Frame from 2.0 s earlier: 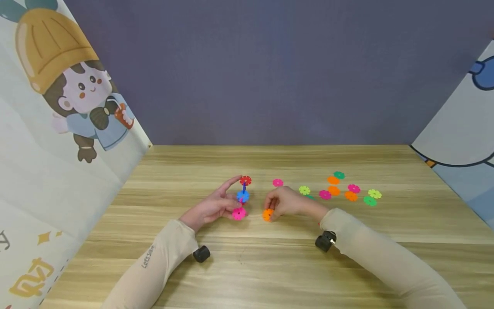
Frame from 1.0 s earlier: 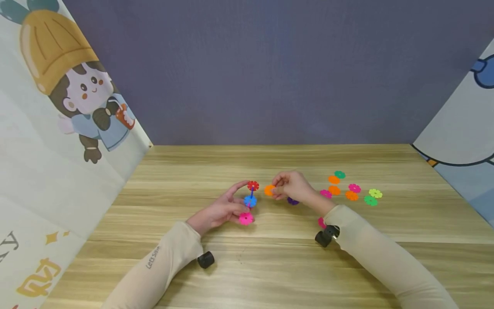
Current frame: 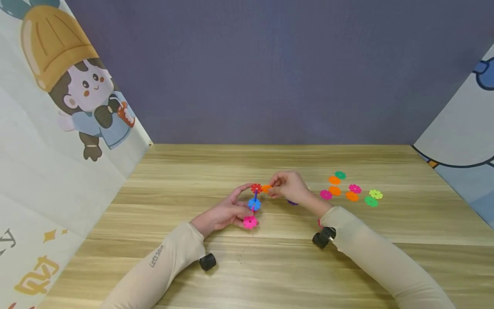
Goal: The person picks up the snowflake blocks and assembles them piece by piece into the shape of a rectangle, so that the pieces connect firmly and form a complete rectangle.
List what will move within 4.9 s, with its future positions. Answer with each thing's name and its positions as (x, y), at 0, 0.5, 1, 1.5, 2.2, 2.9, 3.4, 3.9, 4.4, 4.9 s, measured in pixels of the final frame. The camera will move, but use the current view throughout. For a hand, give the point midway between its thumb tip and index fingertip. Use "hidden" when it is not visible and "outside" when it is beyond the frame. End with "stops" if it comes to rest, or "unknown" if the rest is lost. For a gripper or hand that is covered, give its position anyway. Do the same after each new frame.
right hand: (271, 191) (270, 192) (268, 192) (267, 193) (267, 194) (266, 196) (266, 196) (272, 189) (282, 183) (281, 182)

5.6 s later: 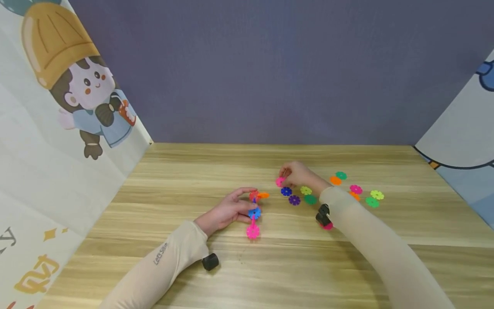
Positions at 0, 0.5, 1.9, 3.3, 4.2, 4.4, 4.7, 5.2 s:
pink snowflake block: (280, 182) (280, 183) (274, 197) (271, 198) (273, 192) stops
right hand: (283, 183) (283, 181) (278, 196) (274, 197) (276, 190) stops

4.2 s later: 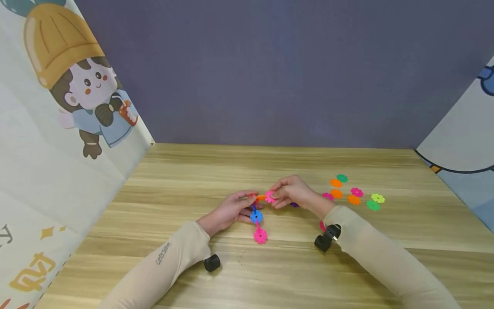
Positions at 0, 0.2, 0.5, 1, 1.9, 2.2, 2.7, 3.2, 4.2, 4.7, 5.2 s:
multicolored snowflake block assembly: (256, 217) (257, 218) (258, 218) (259, 219) (247, 236) stops
orange snowflake block: (261, 197) (260, 199) (261, 198) (261, 200) (251, 215) stops
pink snowflake block: (270, 197) (269, 197) (270, 196) (268, 198) (258, 212) stops
dark blue snowflake block: (283, 201) (283, 201) (283, 201) (283, 201) (283, 201) (283, 201) (283, 201) (280, 204) (283, 205) (276, 205) (269, 206)
left hand: (259, 198) (262, 200) (262, 200) (263, 202) (254, 212) stops
right hand: (274, 195) (272, 196) (273, 195) (272, 197) (265, 210) (273, 204) (283, 197) (283, 204) (286, 205) (280, 204) (273, 206)

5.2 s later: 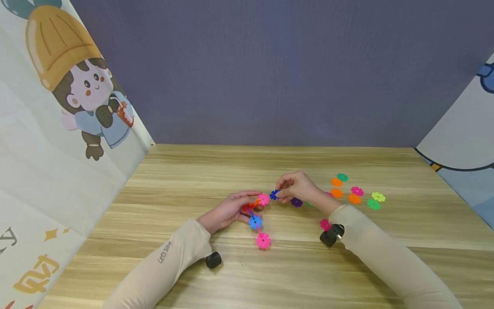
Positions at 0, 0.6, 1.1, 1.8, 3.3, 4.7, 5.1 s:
right hand: (279, 194) (278, 192) (278, 193) (275, 191) (299, 198) (299, 199) (295, 196)

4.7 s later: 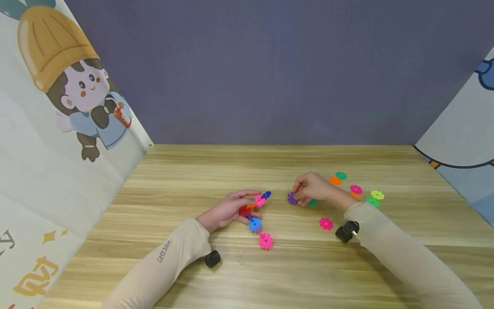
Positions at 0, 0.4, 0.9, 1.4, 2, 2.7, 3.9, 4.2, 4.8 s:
purple snowflake block: (293, 198) (288, 196) (283, 193) (277, 191) (274, 191) (271, 185) stops
right hand: (297, 198) (293, 195) (287, 192) (282, 189) (279, 190) (276, 185) (286, 183) (292, 179) (303, 177)

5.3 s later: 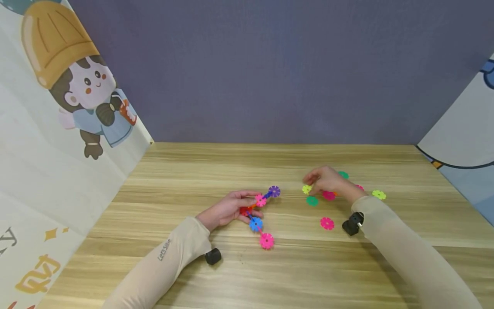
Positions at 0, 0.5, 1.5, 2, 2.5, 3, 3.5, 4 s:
multicolored snowflake block assembly: (256, 224) (255, 226) (253, 232) (253, 231) (252, 234) (253, 238) (253, 230) (252, 230)
orange snowflake block: (252, 206) (252, 207) (249, 212) (249, 212) (250, 215) (248, 217) (247, 211) (247, 211)
pink snowflake block: (261, 200) (260, 201) (258, 206) (258, 205) (259, 209) (257, 213) (257, 206) (256, 207)
dark blue snowflake block: (267, 195) (267, 197) (264, 200) (265, 199) (265, 203) (263, 206) hidden hidden
purple snowflake block: (274, 191) (274, 193) (271, 194) (272, 194) (273, 198) (270, 202) (269, 195) (268, 196)
yellow-green snowflake block: (306, 189) (307, 192) (297, 191) (287, 189) (281, 194) (278, 197) (276, 190) (276, 191)
right hand: (310, 189) (309, 194) (302, 192) (293, 189) (289, 193) (284, 197) (282, 190) (281, 191)

